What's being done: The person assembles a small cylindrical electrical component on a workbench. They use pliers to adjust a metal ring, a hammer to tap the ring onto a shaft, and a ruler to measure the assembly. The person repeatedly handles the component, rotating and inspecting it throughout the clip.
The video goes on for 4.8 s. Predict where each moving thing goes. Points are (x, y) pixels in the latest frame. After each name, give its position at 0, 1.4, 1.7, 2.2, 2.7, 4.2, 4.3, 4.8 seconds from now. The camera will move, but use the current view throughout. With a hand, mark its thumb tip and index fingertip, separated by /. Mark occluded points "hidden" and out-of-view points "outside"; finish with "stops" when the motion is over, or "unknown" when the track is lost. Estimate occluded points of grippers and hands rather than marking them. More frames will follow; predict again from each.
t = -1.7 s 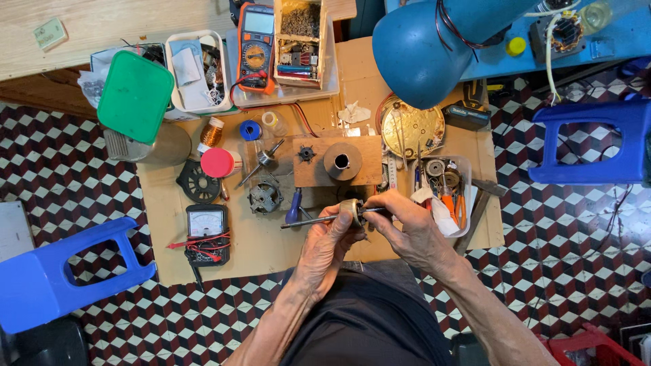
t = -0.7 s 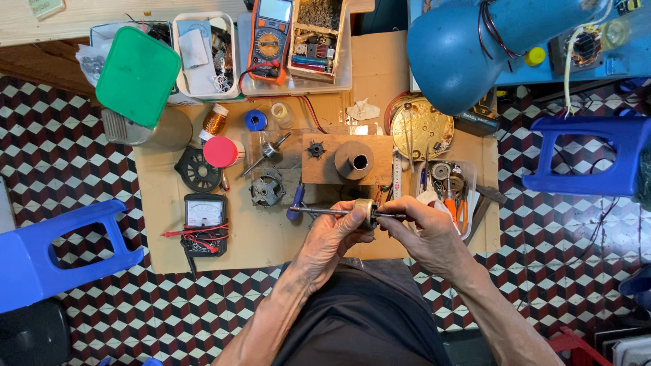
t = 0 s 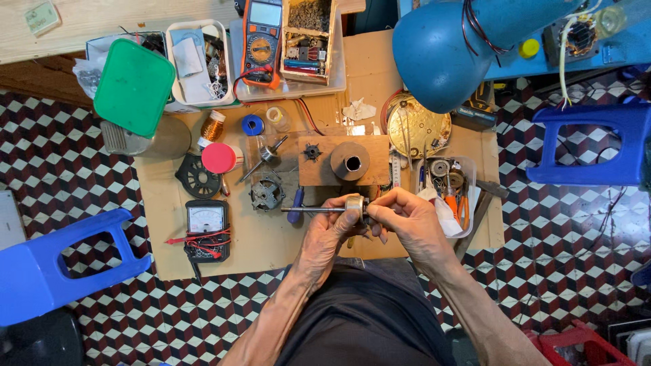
metal motor rotor with long shaft: (355, 209) (353, 202) (359, 208) (373, 206) (382, 204) (399, 159) stops
left hand: (352, 213)/(357, 200) (351, 213)/(351, 191) (352, 236)/(359, 234) (378, 225)/(370, 195) (391, 215)/(379, 194) (412, 169)/(393, 152) (413, 170)/(394, 152) (418, 172)/(397, 153)
right hand: (374, 209)/(372, 211) (378, 203)/(371, 199) (383, 207)/(377, 203) (394, 194)/(387, 194) (437, 99)/(440, 95) (422, 145)/(420, 137) (425, 146)/(423, 139) (426, 148)/(429, 131)

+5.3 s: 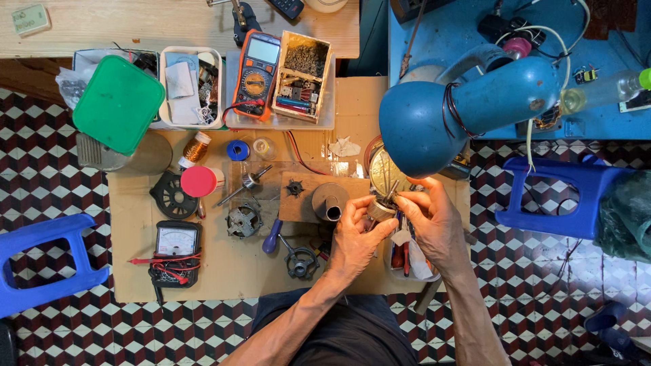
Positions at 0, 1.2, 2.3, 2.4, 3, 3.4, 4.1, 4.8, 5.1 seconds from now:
metal motor rotor with long shaft: (381, 210) (373, 238) (390, 212) (389, 213) (385, 214) (382, 214) (389, 242) (369, 231) (373, 232)
hammer with wooden handle: (459, 252) (443, 258) (438, 357) (417, 332) (425, 340) (397, 310) (464, 288) (446, 246) (442, 251)
left hand: (393, 224)/(374, 199) (379, 244)/(374, 221) (387, 170)/(406, 190) (386, 173)/(405, 194) (381, 175)/(399, 195) (371, 175)/(391, 194) (400, 257)/(396, 226) (385, 241)/(373, 217) (388, 247)/(376, 211)
right hand: (401, 200)/(408, 179) (434, 255)/(449, 254) (409, 332)/(417, 324) (397, 317)/(403, 313) (401, 332)/(411, 323) (389, 326)/(393, 316) (449, 287)/(449, 296) (433, 240)/(450, 233) (437, 234)/(440, 228)

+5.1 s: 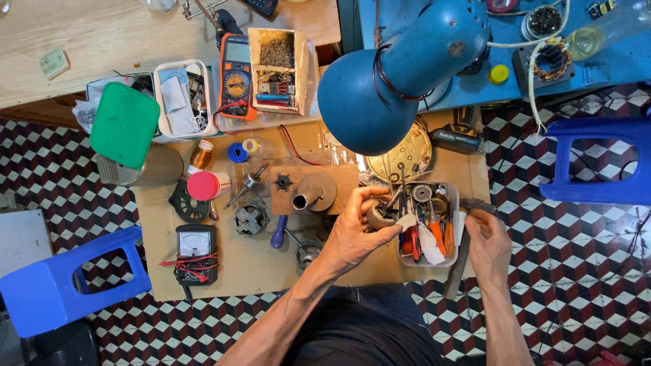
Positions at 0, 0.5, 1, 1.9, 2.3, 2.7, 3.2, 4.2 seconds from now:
metal motor rotor with long shaft: (382, 216) (385, 219) (390, 228) (381, 219) (380, 219) (377, 219) (380, 212) (372, 225)
left hand: (399, 230)/(385, 193) (391, 234)/(385, 197) (400, 248)/(394, 202) (389, 229)/(377, 200) (392, 230)/(377, 202) (386, 228)/(373, 199) (379, 231)/(376, 195) (384, 227)/(378, 209)
right hand: (462, 212)/(467, 205) (406, 221)/(402, 213) (410, 232)/(408, 227) (412, 206)/(400, 207) (417, 200)/(403, 199) (410, 205)/(401, 198) (393, 200)/(390, 197) (449, 226)/(442, 219)

